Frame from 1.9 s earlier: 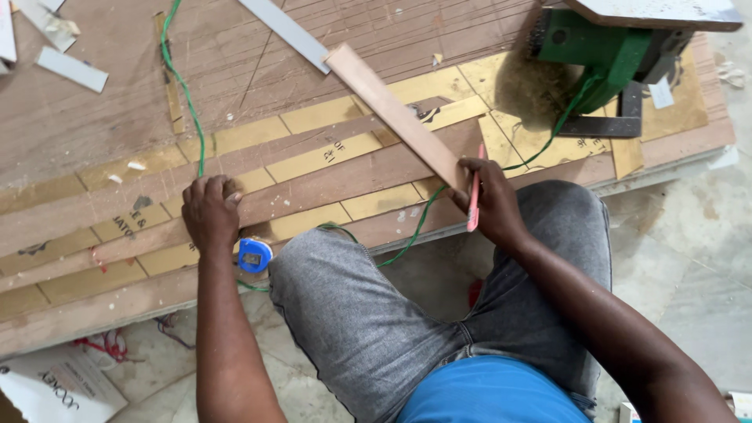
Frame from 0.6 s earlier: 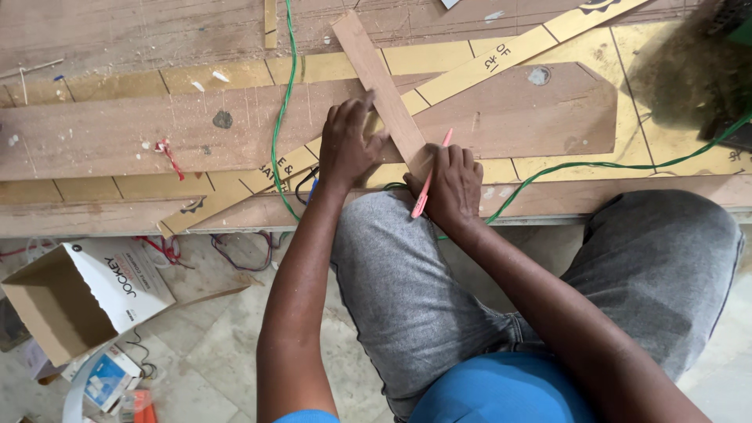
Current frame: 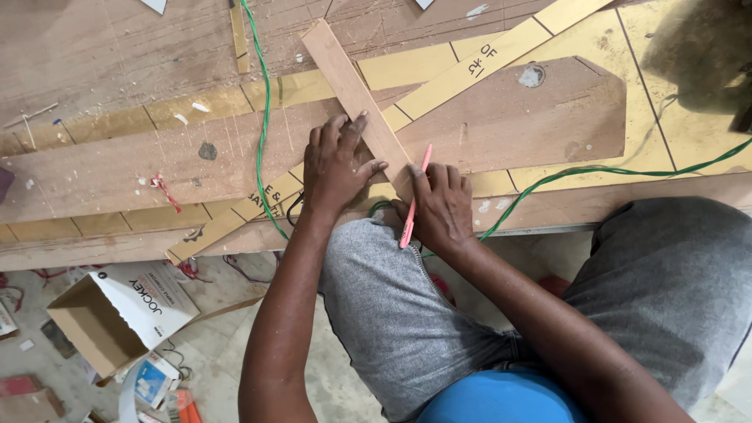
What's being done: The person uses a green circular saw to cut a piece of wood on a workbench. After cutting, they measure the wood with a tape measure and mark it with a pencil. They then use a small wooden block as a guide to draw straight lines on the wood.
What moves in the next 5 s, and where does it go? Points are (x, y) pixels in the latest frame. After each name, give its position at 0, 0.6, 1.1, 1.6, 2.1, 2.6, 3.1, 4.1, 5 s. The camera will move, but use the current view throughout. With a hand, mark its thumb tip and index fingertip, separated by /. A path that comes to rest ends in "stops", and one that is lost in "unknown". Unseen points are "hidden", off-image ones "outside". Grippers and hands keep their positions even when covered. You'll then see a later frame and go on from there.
short wooden plank: (367, 118) (365, 113) (366, 115) (366, 114) (367, 114) (365, 115) (364, 116) (376, 134) (376, 132)
pink pen: (416, 197) (415, 198) (416, 199) (415, 199) (417, 199) (417, 197) (415, 197) (434, 126) (421, 126)
right hand: (398, 205)/(414, 163) (394, 205)/(414, 163) (394, 205)/(414, 165) (395, 206)/(415, 166) (395, 203)/(415, 166) (395, 203)/(415, 166) (394, 204)/(412, 165) (411, 118)/(412, 116) (400, 125)/(407, 125)

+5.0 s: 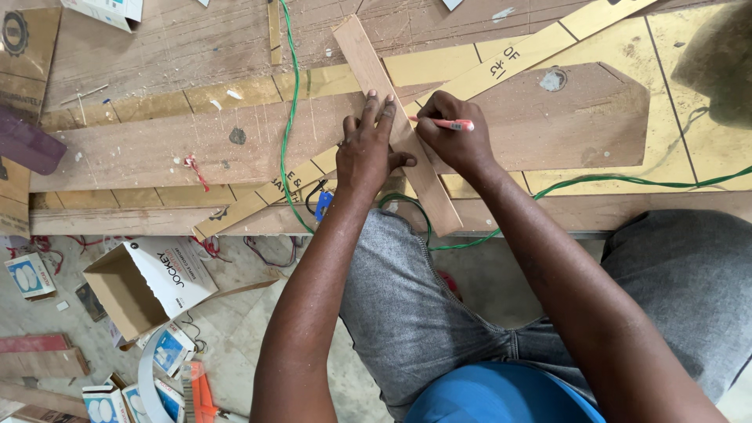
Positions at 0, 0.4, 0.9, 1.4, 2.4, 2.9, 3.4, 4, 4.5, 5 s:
short wooden plank: (398, 127) (400, 126) (415, 86) (730, 89) (724, 22) outside (677, 32) stops
pink pen: (444, 123) (479, 130) (472, 180) (711, 189) (679, 143) (700, 153) (669, 141) (580, 52) stops
long gold laminate strip: (421, 109) (421, 109) (421, 109) (417, 101) outside (488, 2) (448, 31) outside outside outside
long white laminate strip: (452, 4) (452, 4) (452, 4) (452, 4) (452, 4) (452, 4) (452, 4) (452, 4) outside outside
small black blade: hidden hidden hidden (344, 212) outside (515, 164) (382, 88) outside outside outside
left hand: (413, 166)/(391, 96) (414, 166)/(392, 95) (397, 157)/(366, 97) (360, 152)/(349, 133) (452, 70)/(455, 39) (398, 86)/(393, 67) (354, 75)/(373, 59) (361, 35)/(385, 18) outside (366, 4)/outside
right hand: (422, 121)/(429, 121) (447, 127)/(446, 121) (461, 191)/(468, 148) (683, 182)/(740, 147) (670, 146)/(712, 106) (683, 163)/(737, 122) (651, 148)/(706, 103) (570, 45)/(589, 11) (570, 45)/(586, 14) (573, 56)/(589, 21)

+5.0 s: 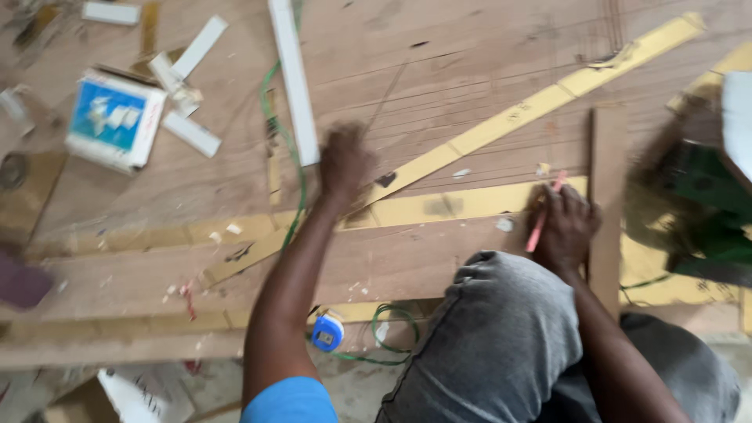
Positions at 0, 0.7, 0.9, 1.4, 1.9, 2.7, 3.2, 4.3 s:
short wooden plank: (606, 209) (606, 209) (606, 209) (606, 209) (606, 209) (611, 153) (612, 155) (580, 102)
pink pen: (544, 213) (553, 202) (550, 203) (551, 210) (561, 202) (599, 203) (601, 197) (621, 144)
long gold laminate strip: (447, 153) (441, 121) (453, 135) (457, 140) (464, 126) (455, 86) (459, 81) (459, 81)
long white laminate strip: (291, 73) (291, 61) (291, 61) (271, 61) (264, 29) stops
short gold laminate scrap: (273, 147) (273, 147) (273, 147) (232, 145) (222, 124) stops
left hand: (369, 151)/(352, 120) (360, 155)/(354, 138) (363, 167)/(347, 151) (280, 152)/(244, 140) (405, 179)/(393, 153) (385, 132)/(384, 125) (415, 184)/(399, 158) (425, 261)/(417, 204)
right hand: (538, 210)/(548, 188) (552, 195)/(553, 184) (551, 197)/(553, 185) (544, 200)/(554, 187) (555, 194)/(564, 174) (592, 202)/(606, 180) (595, 200)/(608, 179) (598, 159)/(619, 122)

